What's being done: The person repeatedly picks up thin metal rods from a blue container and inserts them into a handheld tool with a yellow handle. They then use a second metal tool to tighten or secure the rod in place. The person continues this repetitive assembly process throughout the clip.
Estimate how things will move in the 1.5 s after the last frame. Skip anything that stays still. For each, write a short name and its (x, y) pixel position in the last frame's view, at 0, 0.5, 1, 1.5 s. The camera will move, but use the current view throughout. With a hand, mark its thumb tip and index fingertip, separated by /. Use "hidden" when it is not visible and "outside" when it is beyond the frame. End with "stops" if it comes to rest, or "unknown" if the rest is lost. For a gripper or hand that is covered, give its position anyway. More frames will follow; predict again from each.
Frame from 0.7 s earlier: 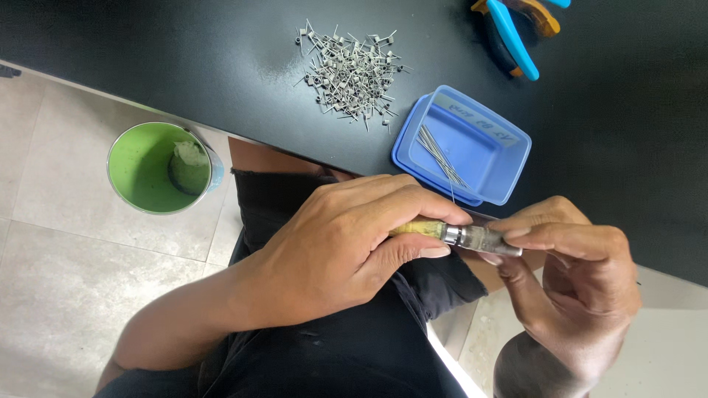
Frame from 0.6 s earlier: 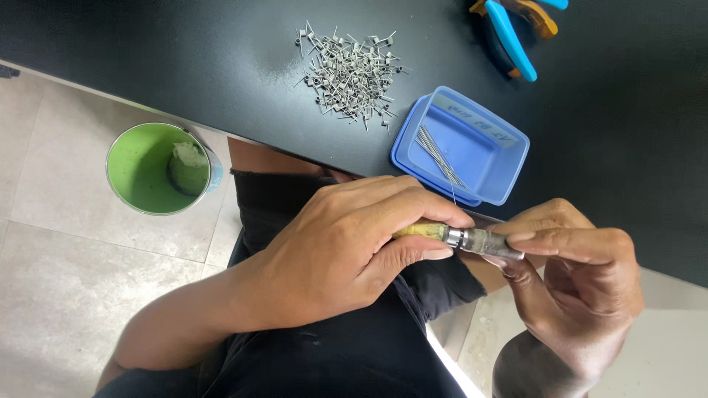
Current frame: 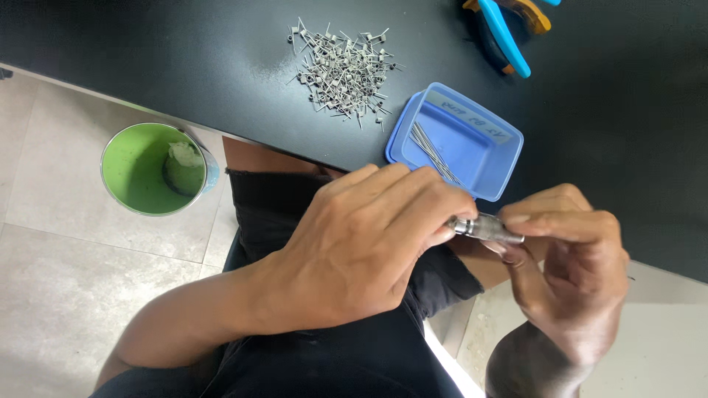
yellow-handled tool: (449, 223) (455, 225) (426, 212) (424, 212)
left hand: (455, 211)/(458, 216) (459, 218)/(484, 208) (457, 216)/(480, 215) (453, 217)/(478, 213)
right hand: (500, 236)/(526, 226) (519, 244)/(504, 237) (523, 241)/(503, 250) (499, 267)/(509, 195)

